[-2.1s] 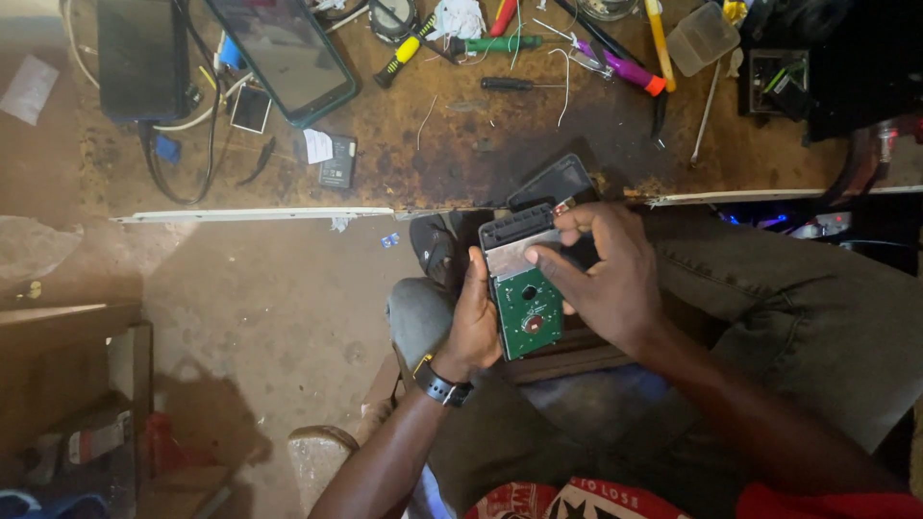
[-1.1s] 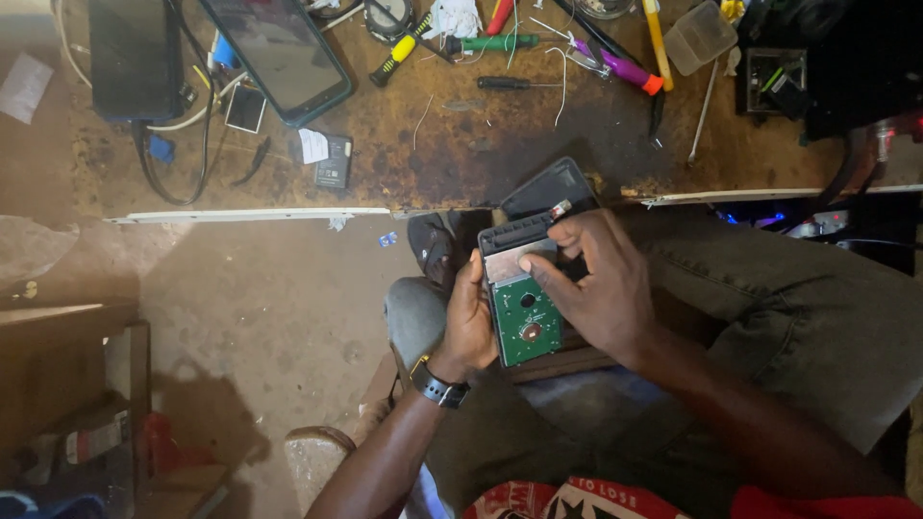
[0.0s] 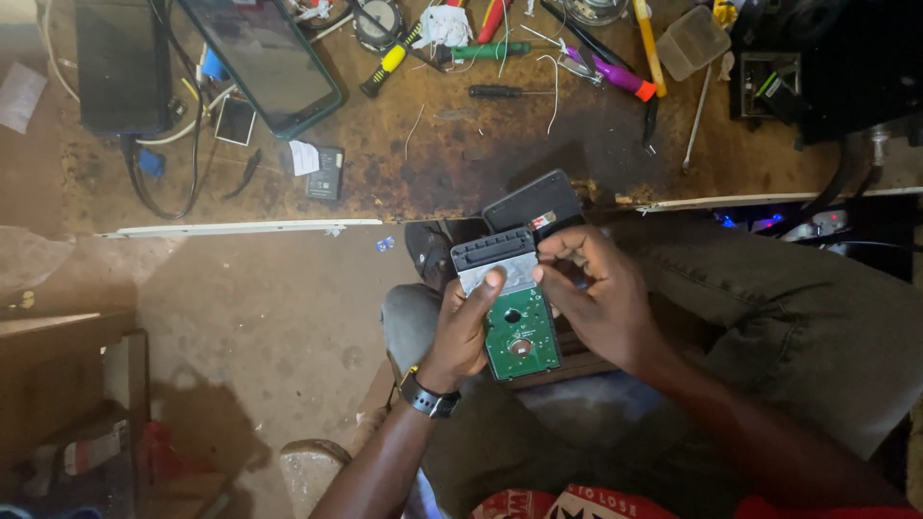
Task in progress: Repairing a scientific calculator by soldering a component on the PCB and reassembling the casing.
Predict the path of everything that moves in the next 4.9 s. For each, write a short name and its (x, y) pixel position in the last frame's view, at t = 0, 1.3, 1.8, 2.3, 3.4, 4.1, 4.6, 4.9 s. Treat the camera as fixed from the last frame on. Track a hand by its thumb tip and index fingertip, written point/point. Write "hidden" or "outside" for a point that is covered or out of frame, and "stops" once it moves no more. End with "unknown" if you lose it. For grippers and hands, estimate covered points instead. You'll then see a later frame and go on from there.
black calculator back cover: (541, 213) (541, 213) (549, 213) (549, 215) (546, 222) (550, 222) (553, 223) (546, 239)
left hand: (507, 262)/(517, 270) (513, 260)/(530, 267) (493, 259)/(520, 271) (482, 261)/(520, 265) (492, 265)/(510, 280) (520, 284)/(520, 286) (511, 267)/(517, 278) (499, 265)/(516, 280)
right hand: (542, 271)/(547, 253) (545, 266)/(549, 251) (548, 268)/(552, 253) (547, 271)/(550, 255) (538, 279)/(535, 269) (546, 275)/(544, 265) (552, 276)/(550, 258) (586, 261)/(586, 248)

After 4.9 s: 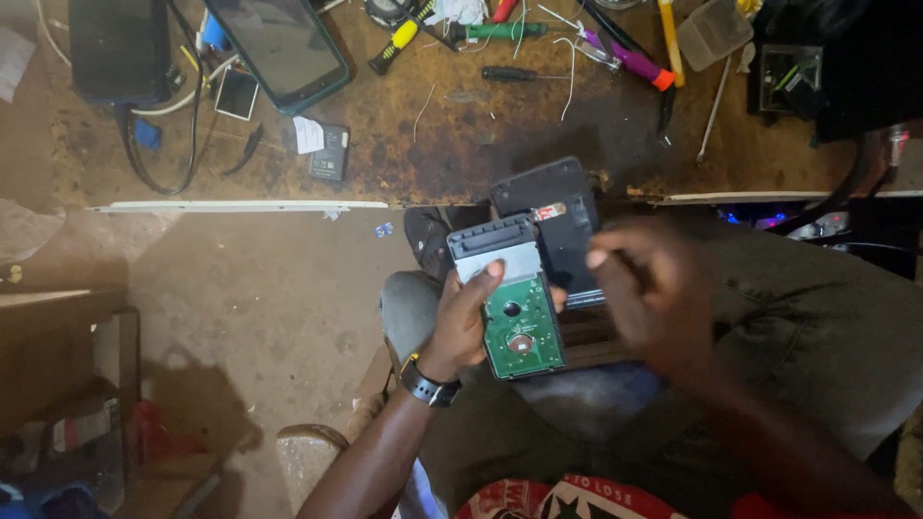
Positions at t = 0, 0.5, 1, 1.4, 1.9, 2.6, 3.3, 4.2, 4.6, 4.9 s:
black calculator back cover: (557, 231) (568, 241) (571, 243) (554, 212) (559, 210) stops
left hand: (512, 255)/(528, 272) (515, 268)/(527, 273) (508, 263)/(530, 263) (436, 250)/(523, 245) (452, 246)/(528, 239) (514, 271)/(530, 279) (513, 278)/(541, 293) (514, 267)/(537, 296) (516, 265)/(529, 296) (510, 254)/(523, 282)
right hand: (597, 254)/(597, 241) (550, 259)/(563, 227) (561, 242)/(591, 198) (543, 269)/(557, 247) (540, 261)/(555, 262) (536, 273)/(566, 280) (528, 277)/(569, 274) (539, 276)/(571, 286) (540, 272)/(566, 283) (547, 268)/(562, 277)

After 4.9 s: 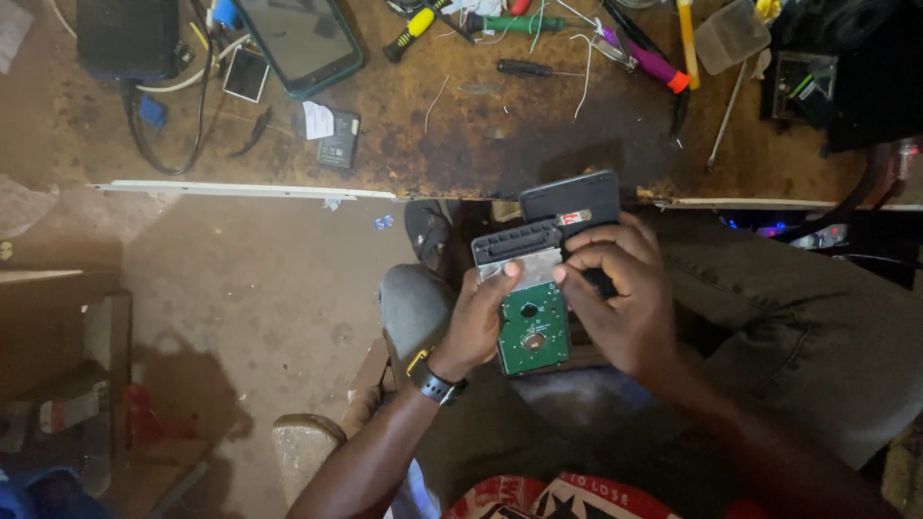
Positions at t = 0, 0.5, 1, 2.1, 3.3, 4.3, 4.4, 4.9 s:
scientific calculator body with green circuit board: (526, 298) (523, 298) (522, 298) (519, 298) outside outside outside outside
black calculator back cover: (577, 211) (576, 211) (575, 213) (571, 224) outside (509, 516) outside outside
left hand: (521, 250)/(533, 279) (515, 251)/(533, 268) (517, 250)/(537, 256) (522, 246)/(536, 243) outside/(389, 505) outside/(431, 502) outside/(415, 499) outside/(447, 452)
right hand: (557, 266)/(571, 276) (550, 271)/(559, 260) (549, 282)/(560, 265) (560, 265)/(551, 260) outside outside/(533, 470) outside/(523, 508) outside/(505, 509)

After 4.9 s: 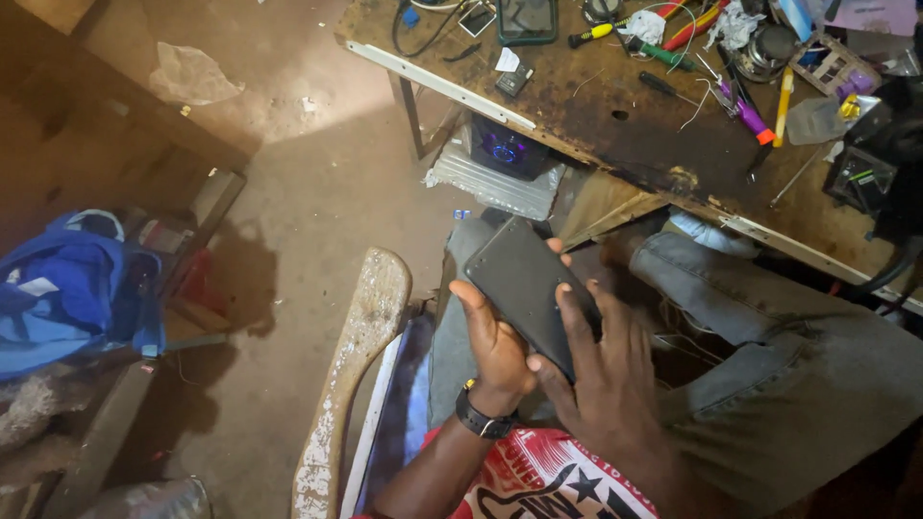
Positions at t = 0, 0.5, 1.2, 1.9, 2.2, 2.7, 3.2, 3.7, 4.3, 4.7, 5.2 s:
scientific calculator body with green circuit board: (519, 308) (527, 309) (515, 296) (538, 312) (551, 318) (564, 356) (542, 315) (543, 319) (545, 333) (559, 353) (560, 360)
black calculator back cover: (532, 296) (541, 298) (523, 287) (670, 306) (587, 353) (569, 357) (545, 311) (547, 315) (546, 330) (561, 350) (562, 358)
left hand: (453, 287)/(533, 240) (518, 293)/(555, 249) (440, 272)/(523, 217) (463, 254)/(558, 245) (502, 250)/(598, 267) (522, 268)/(607, 277) (469, 275)/(576, 258) (530, 295)/(555, 249) (522, 314)/(566, 262) (548, 333)/(585, 301) (545, 341)/(585, 320)
right hand: (536, 359)/(560, 288) (543, 371)/(558, 298) (530, 365)/(581, 285) (633, 373)/(650, 252) (645, 326)/(577, 302) (617, 368)/(543, 305) (529, 394)/(563, 323) (540, 387)/(561, 328) (600, 379)/(594, 367) (602, 387)/(584, 363) (603, 405)/(590, 388)

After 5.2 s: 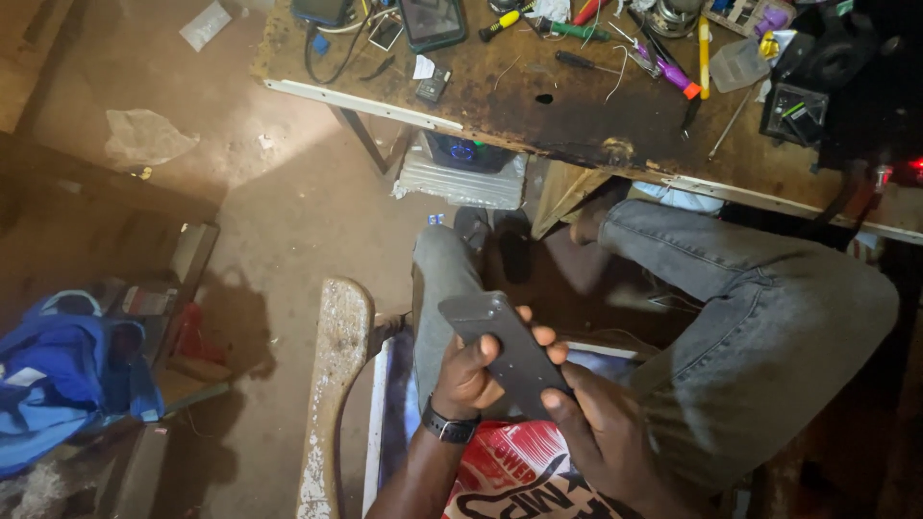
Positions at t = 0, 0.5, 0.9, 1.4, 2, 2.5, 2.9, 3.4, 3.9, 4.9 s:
scientific calculator body with green circuit board: (509, 359) (546, 377) (545, 403) (550, 393) (504, 337) (511, 351) (515, 366) (521, 363) (509, 328) (512, 330)
black calculator back cover: (511, 356) (546, 370) (545, 397) (550, 386) (504, 333) (516, 348) (516, 341) (515, 333) (515, 325) (562, 310)
left hand: (491, 343)/(528, 314) (549, 395)/(573, 356) (563, 415)/(571, 388) (573, 411)/(578, 384) (509, 340)/(474, 264) (461, 305)/(479, 273) (459, 314)/(478, 306) (467, 308)/(481, 298) (486, 336)/(520, 284) (443, 306)/(541, 263)
right hand: (553, 396)/(545, 379) (592, 399)/(594, 354) (586, 416)/(551, 377) (589, 400)/(556, 370) (515, 405)/(539, 333) (542, 436)/(513, 346) (547, 426)/(503, 374) (548, 372)/(518, 356) (528, 375)/(528, 327) (599, 377)/(583, 318)

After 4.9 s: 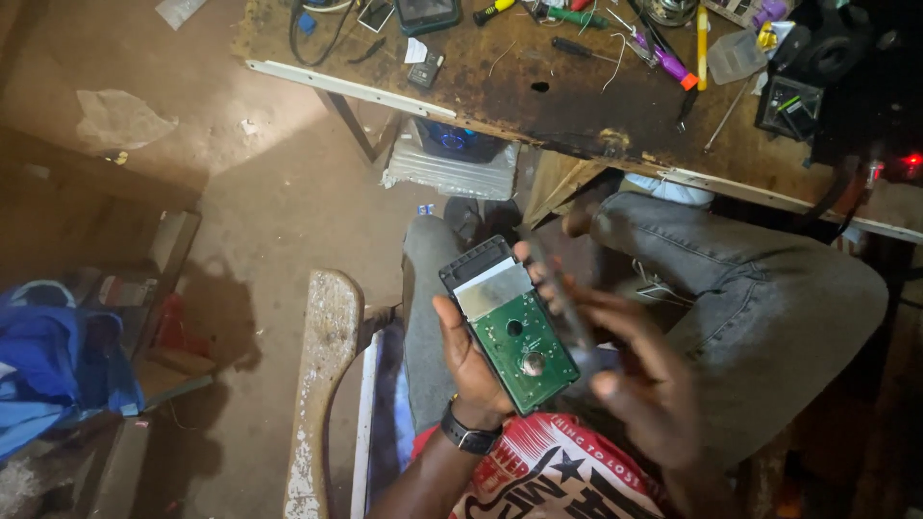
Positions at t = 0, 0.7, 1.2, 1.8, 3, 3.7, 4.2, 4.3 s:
scientific calculator body with green circuit board: (509, 326) (526, 341) (545, 358) (549, 370) stops
black calculator back cover: (561, 306) (596, 287) (596, 267) (597, 270) (584, 270) (590, 280) stops
left hand: (438, 300)/(539, 257) (454, 302)/(566, 275) (474, 317)/(574, 299) (501, 322)/(571, 317) (506, 325)/(568, 340) (505, 331)/(571, 328) (500, 326)/(584, 326) (503, 326)/(573, 324)
right hand: (599, 375)/(582, 314) (653, 301)/(597, 279) (547, 338)/(541, 324) (556, 346)/(536, 329) (557, 336)/(532, 325) (566, 381)/(561, 380) (602, 352)/(577, 342) (592, 356)/(560, 343)

